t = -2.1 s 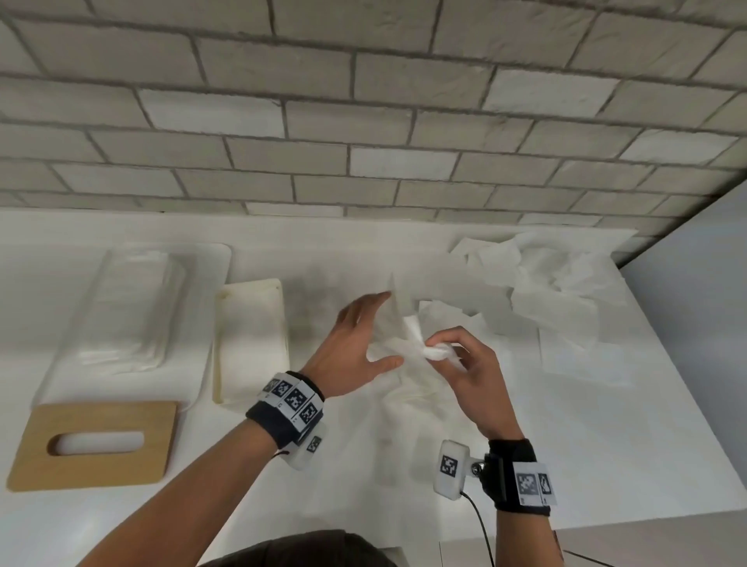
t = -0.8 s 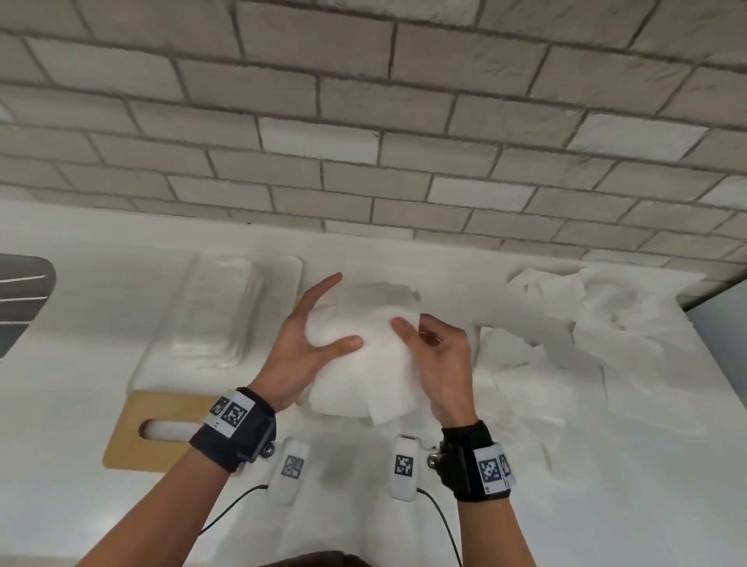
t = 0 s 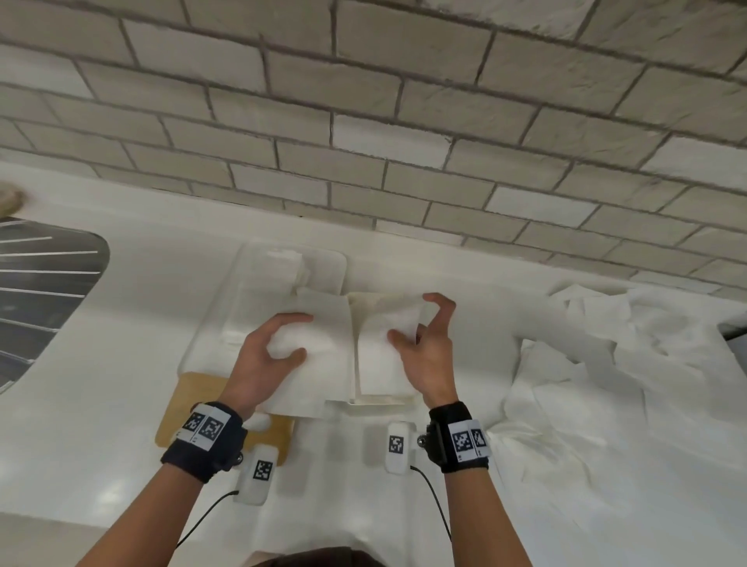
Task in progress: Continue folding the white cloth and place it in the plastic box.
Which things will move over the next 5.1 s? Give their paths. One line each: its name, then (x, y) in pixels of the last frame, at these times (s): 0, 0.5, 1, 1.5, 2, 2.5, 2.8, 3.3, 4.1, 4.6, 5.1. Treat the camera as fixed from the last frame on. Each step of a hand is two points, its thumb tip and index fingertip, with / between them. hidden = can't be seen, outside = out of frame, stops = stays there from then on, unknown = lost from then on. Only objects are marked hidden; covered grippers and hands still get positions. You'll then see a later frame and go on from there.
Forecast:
white tissue bunch: (313, 354) (316, 347) (295, 354) (325, 350) (302, 346) (337, 337) (368, 330) (374, 356) (381, 357) stops
left hand: (306, 352)/(312, 321) (314, 335)/(281, 272) (293, 328)/(276, 291) (333, 330)/(301, 280) (313, 328)/(287, 285) (346, 317)/(320, 269) (367, 294)/(368, 256) (374, 345)/(391, 330) (368, 364)/(393, 323) (520, 386)/(513, 385) (554, 380)/(528, 371)
right hand: (398, 334)/(427, 304) (385, 301)/(395, 302) (392, 354)/(406, 325) (373, 315)/(375, 318) (388, 339)/(406, 308) (372, 319)/(402, 293) (390, 360)/(387, 348) (388, 370)/(395, 352) (363, 411)/(367, 393) (573, 405)/(596, 407) (586, 421)/(592, 424)

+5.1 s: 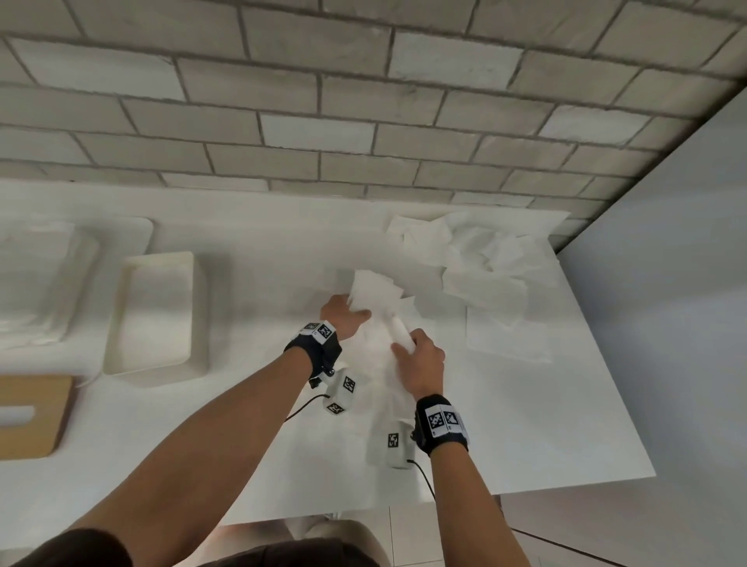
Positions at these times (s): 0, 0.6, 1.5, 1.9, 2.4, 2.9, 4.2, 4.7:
white tissue sheets: (379, 310) (283, 297) (93, 296) (26, 268) (5, 264) outside (25, 250) (91, 309)
left hand: (370, 312)/(353, 308) (282, 295)/(281, 277) (47, 262)/(57, 251) (15, 250)/(17, 234) (24, 247)/(27, 242) outside/(9, 223) (45, 208)/(93, 238) (126, 281)/(123, 247)
right hand: (397, 345)/(405, 347) (295, 287)/(313, 281) (168, 262)/(167, 266) (74, 270)/(80, 268) (60, 254)/(100, 236) (33, 237)/(51, 235) (121, 247)/(126, 245) (163, 316)/(169, 298)

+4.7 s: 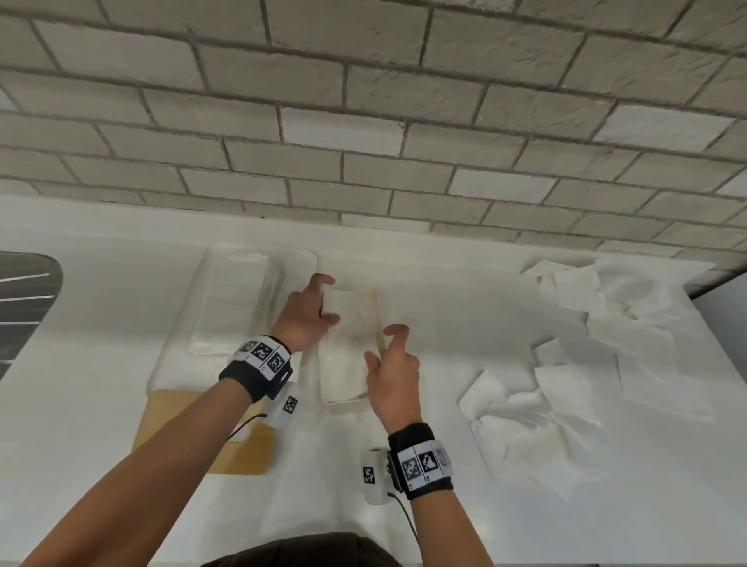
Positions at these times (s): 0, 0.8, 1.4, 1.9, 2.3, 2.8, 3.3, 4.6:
white tissue sheets: (349, 346) (369, 356) (369, 356) hidden hidden hidden hidden hidden
folded white tissue: hidden hidden (676, 436) (663, 390) (410, 373) (402, 348) (402, 348) hidden
white tissue bunch: hidden hidden hidden hidden (445, 363) (445, 363) (454, 341) (515, 322)
left hand: (335, 315)/(331, 283) (378, 343)/(381, 316) (493, 380)/(463, 327) (408, 288)/(398, 285) (338, 331)/(333, 299) (369, 357)/(370, 325) (442, 359)/(439, 306) (501, 296)/(494, 288)
right hand: (376, 352)/(384, 335) (478, 383)/(474, 370) (499, 347)/(509, 348) (454, 331)/(476, 314) (385, 360)/(375, 358) (451, 384)/(430, 337) (466, 326)/(475, 327) (501, 313)/(514, 318)

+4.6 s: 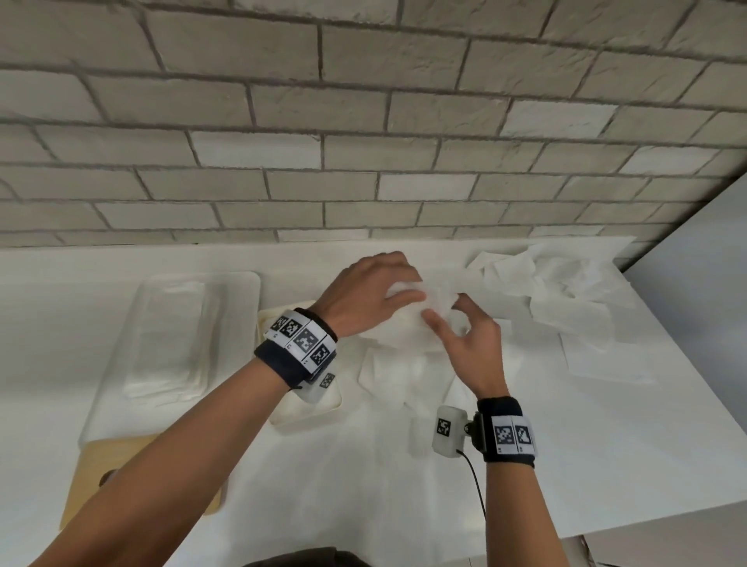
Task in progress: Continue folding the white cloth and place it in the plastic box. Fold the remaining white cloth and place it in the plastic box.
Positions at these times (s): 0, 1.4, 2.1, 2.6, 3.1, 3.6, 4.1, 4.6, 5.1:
white tissue bunch: (414, 318) (227, 391) (207, 374) (211, 373) (198, 350) (214, 336) (291, 343) (293, 359) (306, 360)
left hand: (423, 293)/(419, 286) (201, 372)/(214, 381) (210, 358)/(209, 349) (196, 348)/(205, 341) (175, 336)/(189, 323) (208, 327)/(203, 305) (261, 331)/(245, 305) (279, 340)/(288, 329) (301, 366)/(317, 337)
right hand: (429, 309)/(441, 312) (302, 349)/(306, 346) (293, 331)/(310, 318) (307, 344)/(312, 333) (314, 343)/(314, 325) (301, 325)/(300, 312) (318, 355)/(329, 337) (319, 374)/(315, 348) (272, 412)/(282, 404)

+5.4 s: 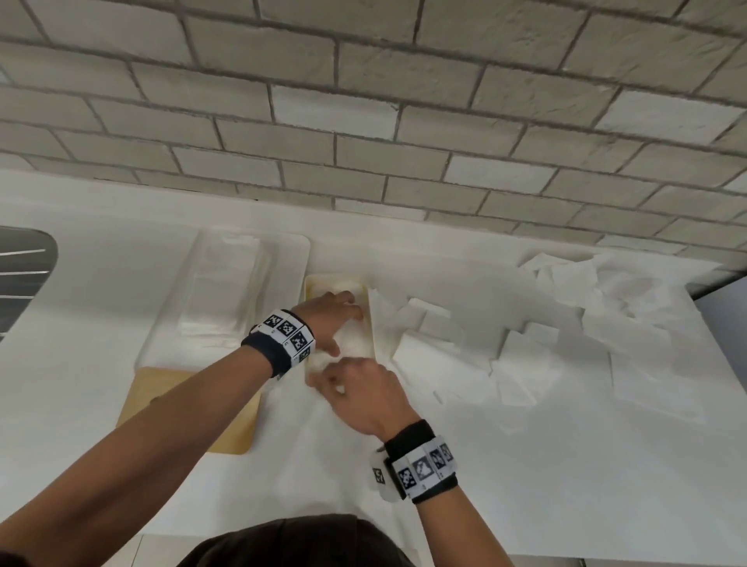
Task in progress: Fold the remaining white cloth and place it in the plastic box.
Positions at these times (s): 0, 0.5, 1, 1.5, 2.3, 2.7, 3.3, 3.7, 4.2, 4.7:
folded white tissue: (444, 367) (450, 344) (417, 316) (335, 329) (349, 346) hidden hidden hidden hidden hidden
white tissue sheets: hidden hidden hidden (431, 347) (416, 347) (395, 298) (313, 290) (262, 246) (317, 283) (322, 323)
left hand: (335, 353)/(361, 314) (378, 328)/(378, 309) (399, 290)/(388, 293) (320, 307)/(308, 310) (369, 311)/(362, 308) (405, 349)/(402, 262) (311, 260)/(302, 242) (281, 237)/(267, 238) (323, 275)/(308, 249) (341, 360)/(346, 308)
right hand: (317, 375)/(319, 378) (449, 362)/(450, 356) (423, 316)/(416, 281) (357, 329)/(360, 305) (421, 324)/(430, 332) (428, 274)/(418, 272) (372, 331)/(359, 322) (361, 342)/(352, 331) (360, 319)/(359, 306) (391, 326)/(387, 322)

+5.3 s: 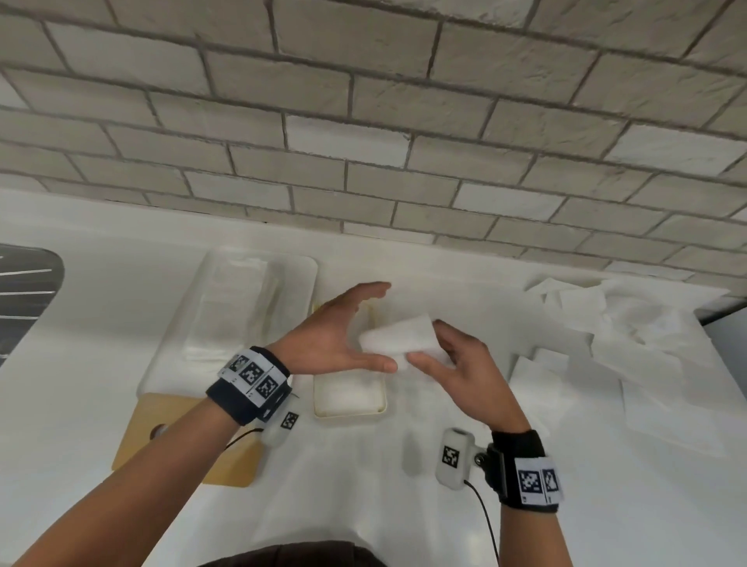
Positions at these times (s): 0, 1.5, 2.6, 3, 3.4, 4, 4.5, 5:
folded white tissue: (403, 339) (383, 334) (354, 348) (354, 359) stops
white tissue sheet: (535, 392) (535, 392) (535, 392) (535, 392) (535, 392) (536, 412) (538, 364) (531, 356)
white tissue sheet: (552, 361) (552, 361) (552, 361) (552, 361) (552, 361) (560, 392) (566, 411) (590, 399)
left hand: (398, 366)/(391, 286) (338, 300)/(334, 294) (330, 359)/(354, 340) (324, 361)/(368, 339) (446, 376)/(450, 363) (501, 415)/(496, 414) (537, 328)/(531, 324) (532, 318)/(532, 302)
right hand: (410, 352)/(413, 349) (394, 325)/(409, 299) (317, 401)/(324, 402) (319, 419)/(327, 411) (506, 396)/(498, 387) (568, 392)/(578, 389) (586, 405)/(593, 398) (611, 392)/(623, 395)

